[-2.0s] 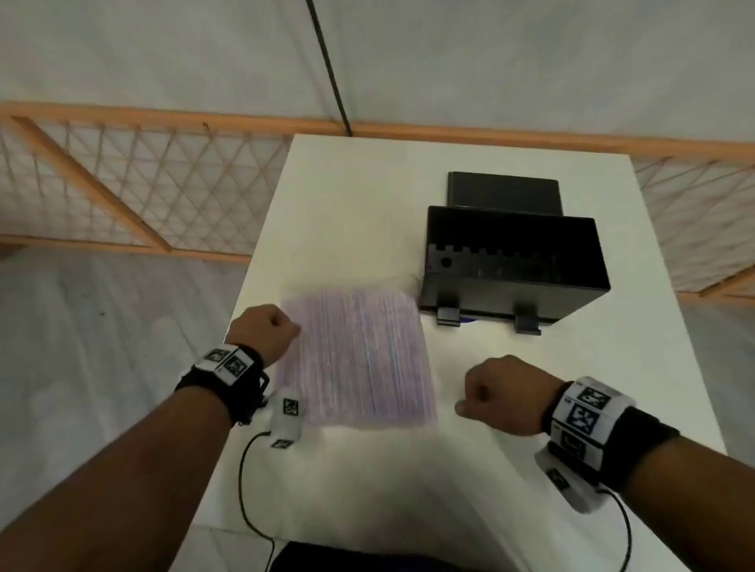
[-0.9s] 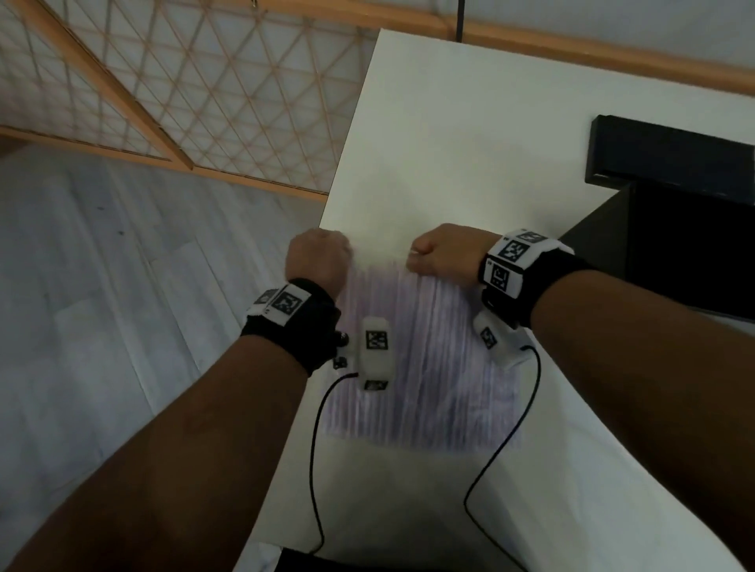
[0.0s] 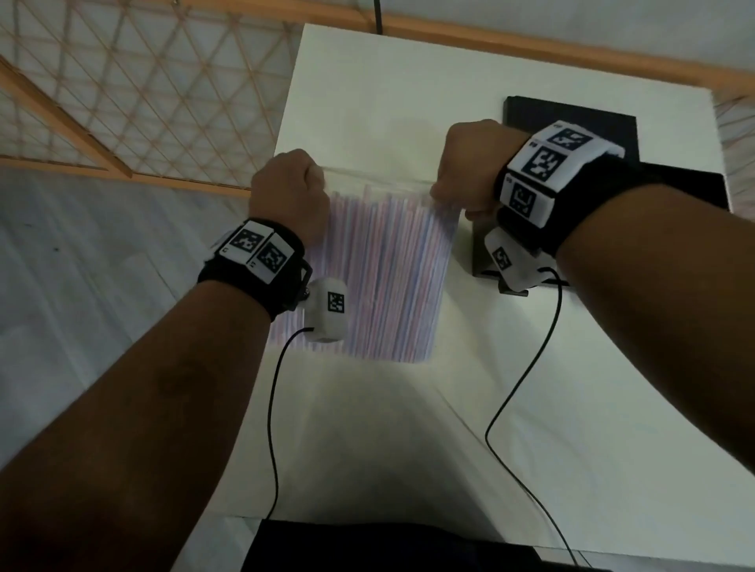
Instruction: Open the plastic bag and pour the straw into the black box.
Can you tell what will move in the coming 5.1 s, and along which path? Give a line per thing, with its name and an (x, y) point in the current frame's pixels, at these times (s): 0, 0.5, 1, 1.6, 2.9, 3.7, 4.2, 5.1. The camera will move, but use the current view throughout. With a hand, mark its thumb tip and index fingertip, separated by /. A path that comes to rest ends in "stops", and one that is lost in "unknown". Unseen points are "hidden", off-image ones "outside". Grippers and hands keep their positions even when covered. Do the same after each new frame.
clear plastic bag: (375, 269) (413, 167) (423, 166) (552, 104) (606, 108) (631, 104) (643, 111) (681, 112)
bunch of pink and blue striped straws: (377, 278) (416, 183) (432, 175) (612, 136) (616, 125) (613, 147) (631, 170) (710, 154)
left hand: (305, 164)/(311, 181) (351, 121)/(358, 152) (312, 148)/(381, 188) (561, 39)/(584, 80) (623, 216)/(576, 151) (621, 188)/(629, 123) (601, 174)/(604, 148) outside/(675, 25)
right hand: (439, 187)/(452, 199) (483, 112)/(467, 120) (457, 92)/(464, 110) outside/(580, 58) (599, 211)/(643, 116) (623, 211)/(688, 107) (696, 174)/(739, 104) outside

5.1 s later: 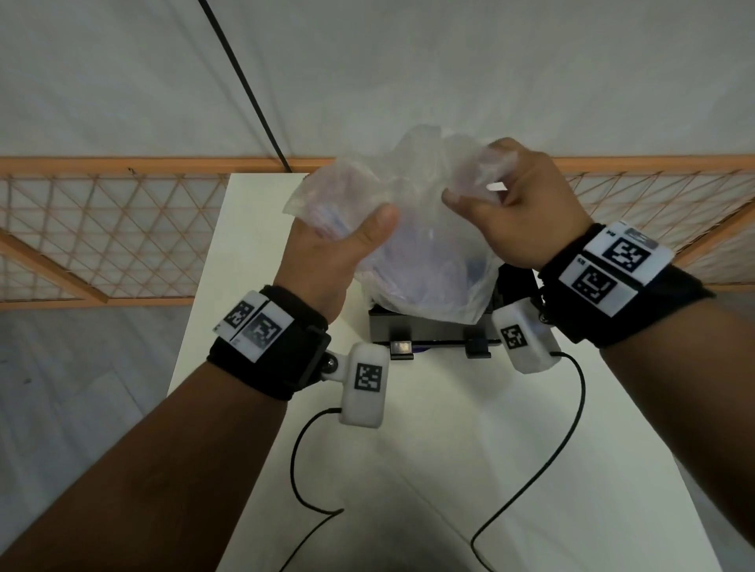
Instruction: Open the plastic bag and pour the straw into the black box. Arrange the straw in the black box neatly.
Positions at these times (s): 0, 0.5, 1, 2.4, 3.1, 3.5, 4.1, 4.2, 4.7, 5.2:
clear plastic bag: (415, 224) (409, 238) (388, 244) (400, 213) hidden hidden hidden hidden (251, 238) (236, 276)
bunch of pink and blue striped straws: (413, 254) (415, 259) (413, 264) (411, 266) (407, 271) stops
open black box: (451, 318) (451, 318) (451, 318) (451, 318) (451, 318) (451, 318) (451, 318) (451, 318) (451, 318) (457, 303)
left hand: (397, 208)/(377, 183) (442, 268)/(430, 223) (435, 277)/(407, 248) (410, 292)/(381, 230) unknown
right hand: (445, 189)/(449, 179) (404, 217)/(390, 214) (380, 227)/(378, 192) (405, 170)/(421, 158) unknown

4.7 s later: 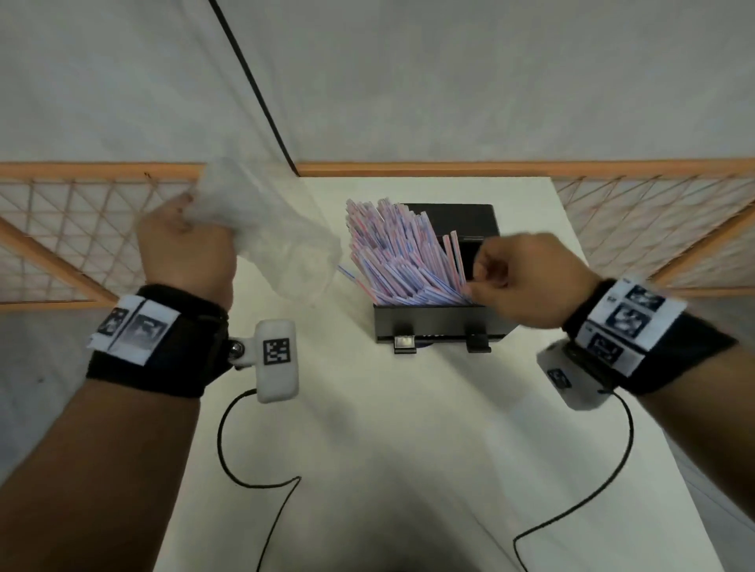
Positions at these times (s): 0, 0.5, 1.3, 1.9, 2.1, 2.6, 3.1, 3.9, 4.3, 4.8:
clear plastic bag: (265, 230) (248, 269) (286, 316) (275, 332) stops
bunch of pink and blue striped straws: (401, 257) (401, 257) (401, 257) (401, 257) (401, 257) (380, 303) stops
open black box: (454, 301) (457, 295) (445, 336) (444, 344) stops
left hand: (232, 217)/(235, 213) (194, 277)/(206, 266) (324, 346)/(327, 346) (332, 366)/(321, 359) (367, 409)/(339, 412) (361, 329)/(335, 370) (362, 309)/(369, 359) (377, 325)/(371, 355) (367, 328)/(363, 351) (360, 310)/(351, 305)
right hand: (466, 288)/(483, 284) (462, 321)/(460, 303) (455, 369)/(450, 366) (431, 383)/(434, 374) (414, 371)/(421, 381) (412, 362)/(424, 374) (400, 357)/(408, 362) (410, 367)/(432, 347) (414, 367)/(444, 378) (410, 373)/(426, 379)

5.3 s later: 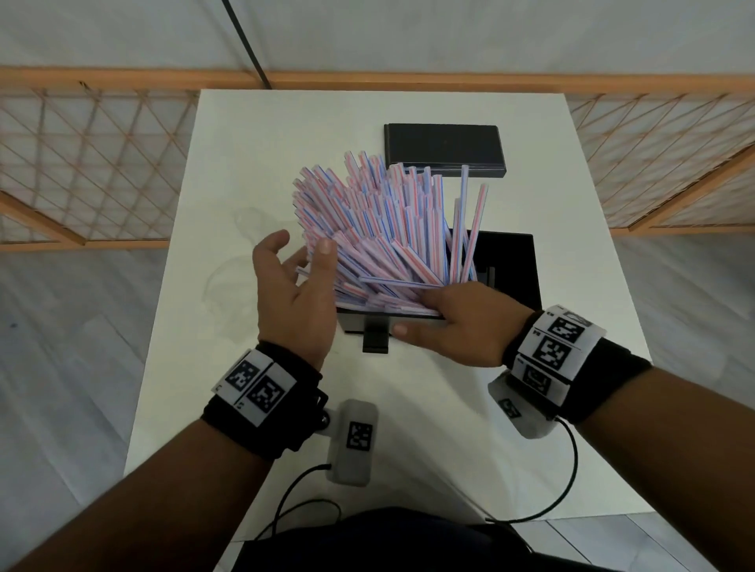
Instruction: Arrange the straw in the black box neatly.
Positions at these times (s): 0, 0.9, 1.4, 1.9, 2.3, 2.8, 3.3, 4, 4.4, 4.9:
left hand: (324, 238)/(295, 230) (360, 261)/(345, 236) (350, 251)/(348, 240) (348, 251)/(336, 240) (351, 237)/(323, 230) (361, 252)/(312, 239) (380, 267)/(346, 244) (372, 268)/(347, 245) (381, 267)/(349, 249) (388, 265)/(350, 241)
right hand: (396, 321)/(409, 318) (426, 321)/(463, 312) (415, 323)/(444, 322) (396, 309)/(425, 320) (382, 307)/(397, 311) (383, 319)/(406, 300) (492, 292)/(494, 233) (441, 300)/(449, 223) (446, 282)/(452, 254) (424, 284)/(416, 256)

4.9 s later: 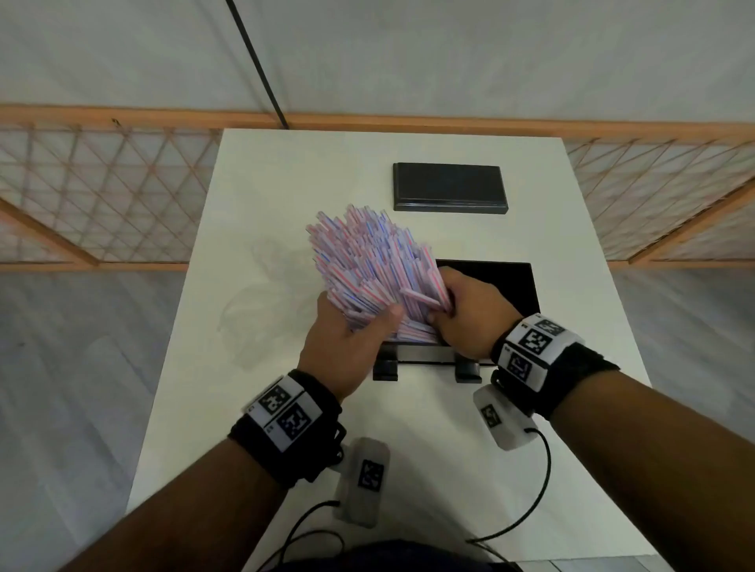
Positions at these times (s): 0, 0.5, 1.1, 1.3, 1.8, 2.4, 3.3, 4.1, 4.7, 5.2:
left hand: (399, 300)/(362, 274) (395, 311)/(358, 299) (356, 285)/(361, 339) (357, 281)/(370, 329) (382, 292)/(384, 319) (373, 284)/(365, 312) (361, 286)/(361, 318) (360, 283)/(360, 314) (344, 280)/(353, 308) (366, 282)/(360, 297)
right hand: (431, 317)/(424, 290) (441, 310)/(461, 286) (402, 342)/(396, 314) (396, 345)/(397, 309) (391, 349)/(390, 317) (391, 345)/(410, 327) (416, 352)/(456, 354) (389, 357)/(382, 304) (422, 347)/(445, 318) (415, 369)/(429, 337)

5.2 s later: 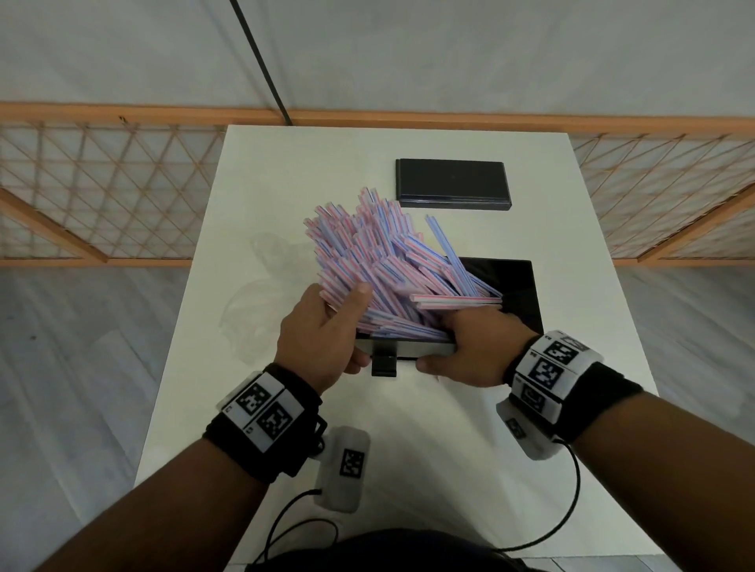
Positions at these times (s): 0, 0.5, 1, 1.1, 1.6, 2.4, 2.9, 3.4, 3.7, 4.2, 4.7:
left hand: (363, 278)/(358, 293) (368, 282)/(357, 295) (357, 287)/(362, 303) (356, 294)/(356, 310) (366, 269)/(357, 316) (352, 266)/(374, 306) (350, 273)/(340, 303) (360, 268)/(359, 317) (348, 268)/(364, 314) (357, 272)/(331, 300) (368, 270)/(353, 317)
right hand: (413, 365)/(428, 333) (399, 354)/(398, 314) (386, 326)/(400, 307) (398, 329)/(406, 300) (401, 340)/(437, 346) (384, 321)/(395, 300) (441, 346)/(473, 332) (395, 339)/(414, 303) (396, 340)/(389, 309) (419, 332)/(439, 274) (420, 348)/(431, 334)

